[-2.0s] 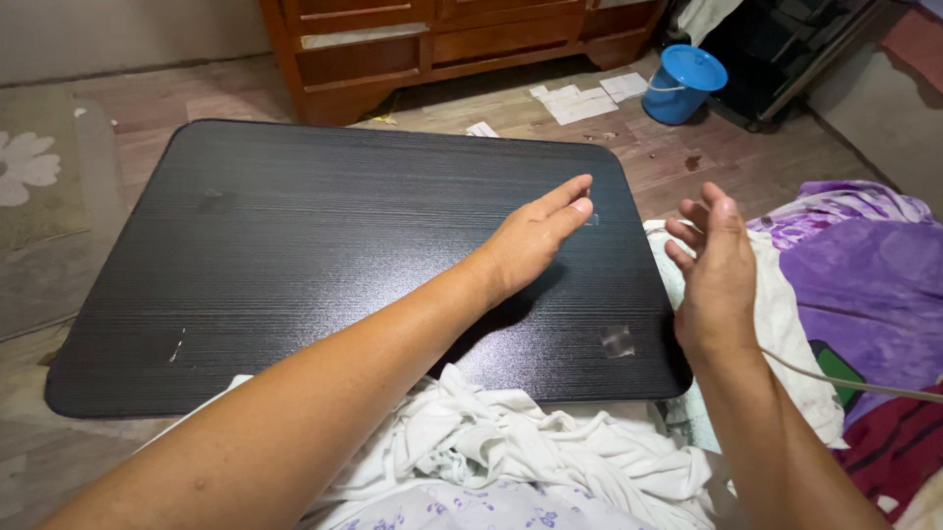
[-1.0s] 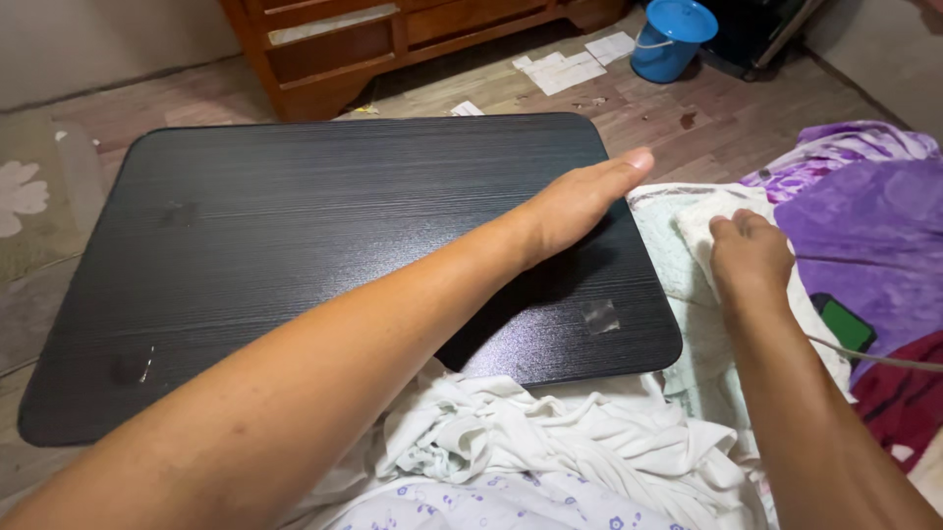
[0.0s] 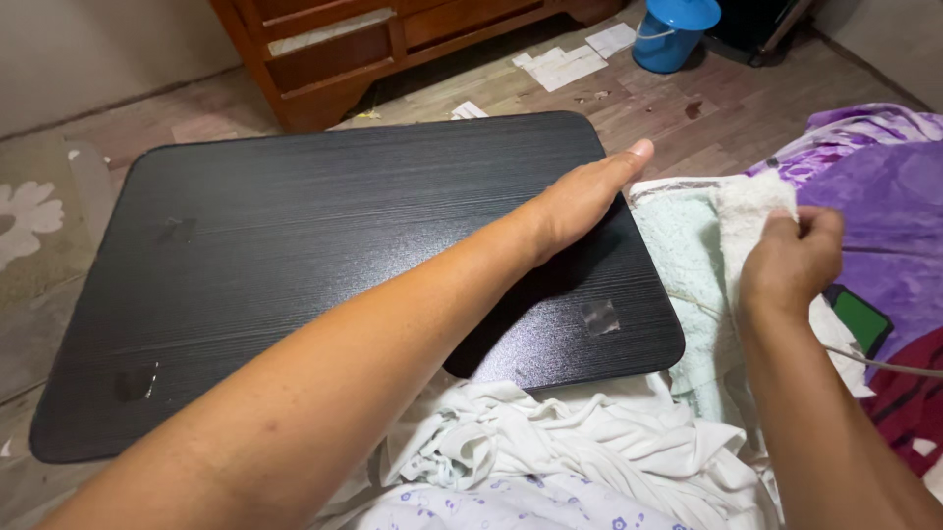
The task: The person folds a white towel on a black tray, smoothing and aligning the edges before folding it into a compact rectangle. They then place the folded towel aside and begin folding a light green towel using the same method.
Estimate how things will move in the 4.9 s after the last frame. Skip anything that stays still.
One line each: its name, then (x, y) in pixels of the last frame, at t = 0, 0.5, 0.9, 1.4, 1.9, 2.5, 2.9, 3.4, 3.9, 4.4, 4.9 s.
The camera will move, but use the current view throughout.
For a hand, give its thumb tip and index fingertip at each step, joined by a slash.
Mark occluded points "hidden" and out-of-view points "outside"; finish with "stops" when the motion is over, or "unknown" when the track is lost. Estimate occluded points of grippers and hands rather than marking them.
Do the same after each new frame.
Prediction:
white towel: (766, 272) (696, 197) (496, 173) (403, 212) (401, 211) (398, 250) (410, 229) (395, 236) (396, 231) (403, 244) (406, 240)
left hand: (641, 151)/(639, 155) (617, 109)/(613, 137) (497, 118)/(511, 96) (332, 156)/(326, 131) (343, 167)/(345, 162) (395, 183)/(417, 181) (378, 193)/(353, 146) (263, 200)/(274, 188) (367, 207)/(336, 164) (337, 161)/(322, 127) (323, 149)/(313, 136)
right hand: (779, 216)/(786, 217) (726, 158)/(731, 138) (522, 178)/(511, 154) (468, 212)/(462, 185) (497, 200)/(502, 166) (499, 149)/(505, 171) (492, 168)/(485, 173) (536, 188)/(537, 193) (496, 216)/(508, 180) (496, 227)/(482, 201) (520, 197)/(518, 162)

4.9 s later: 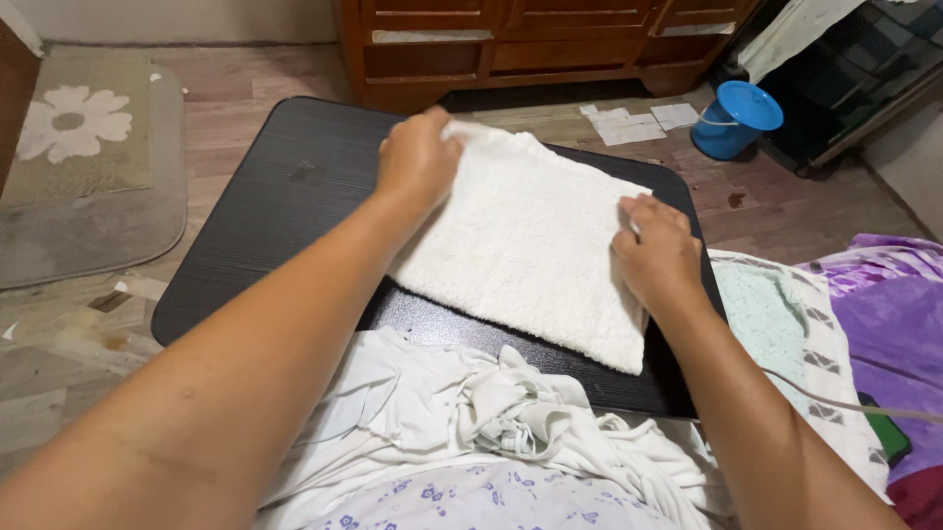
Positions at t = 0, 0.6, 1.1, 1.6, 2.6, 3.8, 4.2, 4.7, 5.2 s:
white towel: (526, 243) (529, 248) (539, 242) (506, 193) (492, 193) (495, 185) (492, 193) (493, 199) (480, 207)
left hand: (465, 139)/(456, 125) (526, 164)/(537, 167) (512, 185)/(504, 121) (388, 134)/(393, 96) (397, 168)/(374, 134) (314, 148)/(291, 117) (308, 161)/(295, 128) (290, 150)/(274, 117) (259, 191)/(262, 169)
right hand: (624, 233)/(626, 201) (573, 220)/(604, 168) (587, 249)/(573, 228) (614, 226)/(608, 198) (614, 249)/(594, 216) (597, 250)/(610, 247) (617, 267)/(601, 272) (609, 265)/(614, 269) (627, 264)/(624, 267)

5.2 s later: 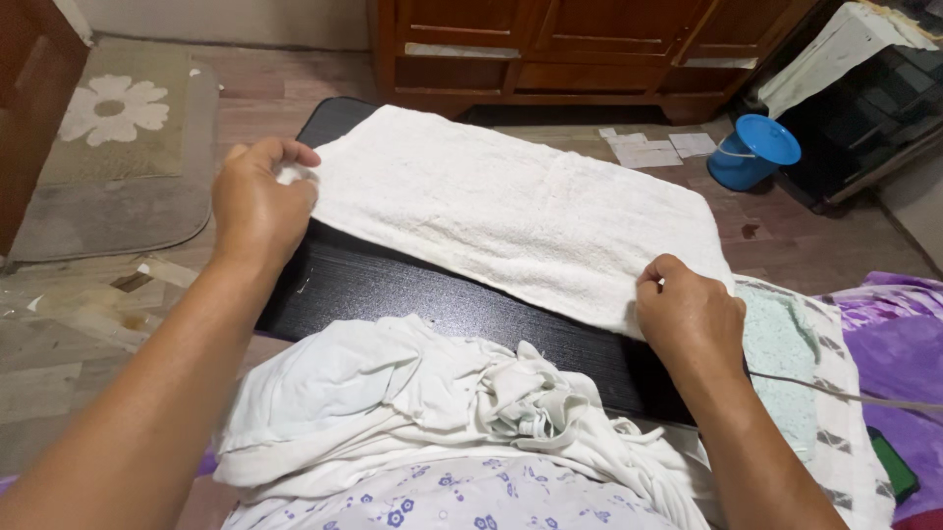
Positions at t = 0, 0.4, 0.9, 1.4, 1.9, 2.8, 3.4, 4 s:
white towel: (513, 216) (512, 221) (498, 224) (500, 229) (498, 240) (501, 254) (498, 258) (487, 249)
left hand: (306, 184)/(312, 164) (306, 193)/(310, 182) (286, 219)/(295, 200) (455, 205)/(442, 162) (453, 190)/(428, 145) (463, 162)/(433, 121) (487, 198)/(460, 152) (568, 250)/(551, 197)
right hand: (650, 283)/(646, 287) (644, 295)/(643, 289) (646, 289)/(652, 270) (556, 263)/(582, 220) (581, 240)/(601, 203) (602, 227)/(635, 202) (633, 228)/(667, 208) (635, 254)/(662, 229)

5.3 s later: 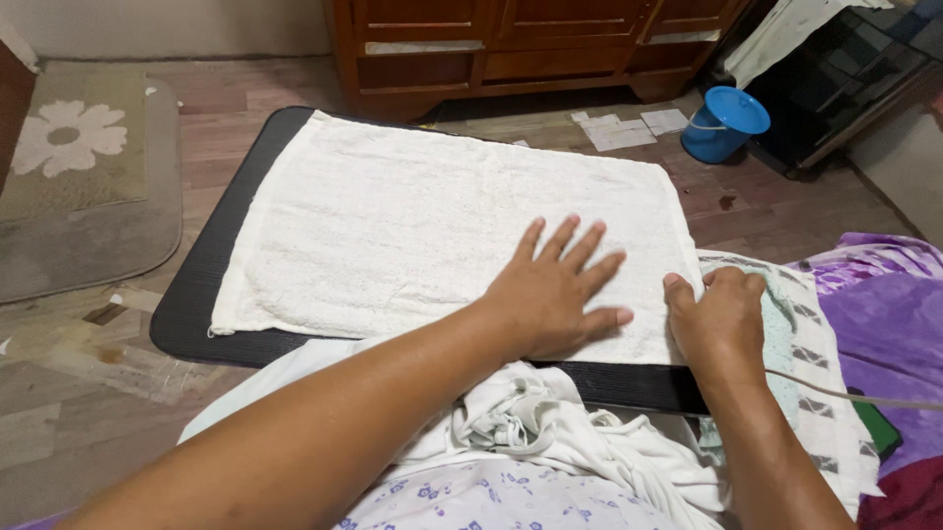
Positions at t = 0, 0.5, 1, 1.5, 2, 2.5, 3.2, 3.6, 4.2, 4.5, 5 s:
white towel: (457, 236) (458, 238) (458, 241) (452, 240) (425, 232) (431, 236) (428, 240) (426, 236) (425, 235) (444, 227) (431, 224)
left hand: (625, 317)/(616, 254) (630, 329)/(622, 265) (640, 329)/(632, 265) (594, 173)/(595, 200) (551, 212)/(555, 163) (551, 219)/(538, 174) (522, 233)/(517, 177) (510, 242)/(503, 175) (502, 254)/(525, 217) (510, 249)/(533, 208) (525, 256)/(532, 232)
right hand: (671, 278)/(710, 288) (669, 284)/(705, 287) (680, 272)/(704, 275) (654, 251)/(645, 204) (549, 282)/(532, 262) (593, 229)/(606, 185) (565, 168)/(559, 116) (529, 195)/(527, 143) (586, 214)/(582, 187) (607, 197)/(599, 172) (577, 218)/(575, 201)

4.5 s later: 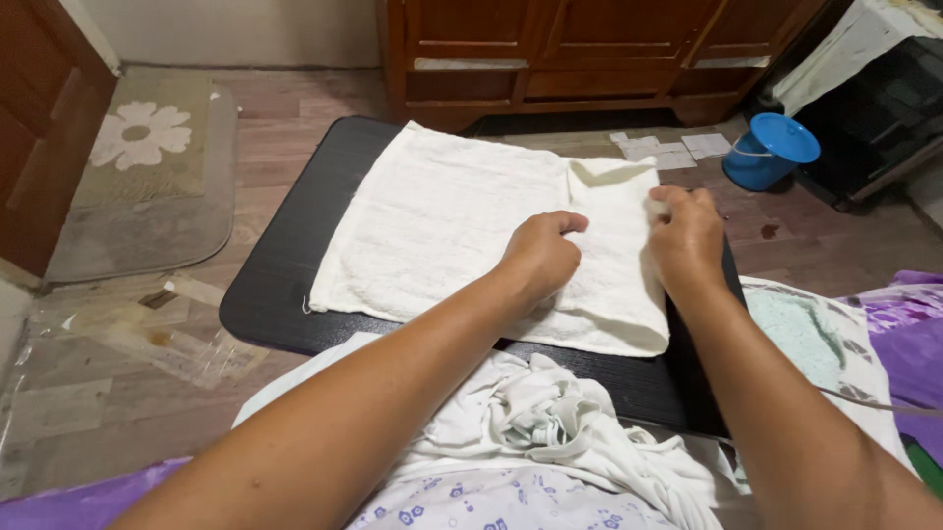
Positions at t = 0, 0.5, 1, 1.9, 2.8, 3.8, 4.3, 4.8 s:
white towel: (494, 236) (482, 231) (486, 236) (483, 244) (482, 243) (490, 248) (490, 242) (486, 259)
left hand: (559, 261)/(584, 222) (574, 269)/(581, 246) (555, 256)/(559, 231) (531, 318)/(546, 281) (576, 274)/(566, 221) (570, 189)/(587, 140) (603, 151)/(595, 171) (583, 195)/(577, 196)
right hand: (659, 216)/(651, 191) (629, 234)/(627, 218) (620, 326)/(603, 280) (633, 358)/(590, 312) (635, 261)/(626, 242) (613, 223)/(610, 214) (652, 204)/(648, 177) (633, 195)/(632, 180)

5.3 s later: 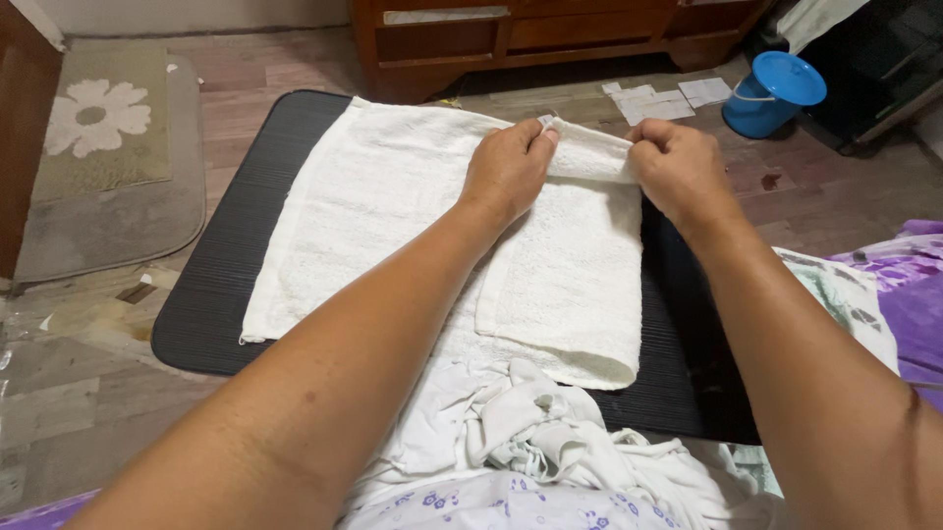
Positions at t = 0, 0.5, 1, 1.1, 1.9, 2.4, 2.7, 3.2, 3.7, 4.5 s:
left hand: (556, 129)/(555, 146) (550, 126)/(550, 145) (550, 130)/(551, 149) (554, 136)/(553, 157) (546, 107)/(545, 132) (534, 139)/(521, 146) (529, 134)/(522, 130) (501, 132)/(503, 110) (491, 177)/(497, 151) (499, 183)/(495, 146)
right hand: (646, 156)/(630, 156) (622, 148)/(619, 156) (588, 172)/(594, 163) (603, 150)/(603, 153) (605, 150)/(612, 149) (622, 140)/(626, 132) (609, 147)/(614, 129) (562, 188)/(584, 157) (517, 260)/(524, 196) (527, 294)/(518, 265)

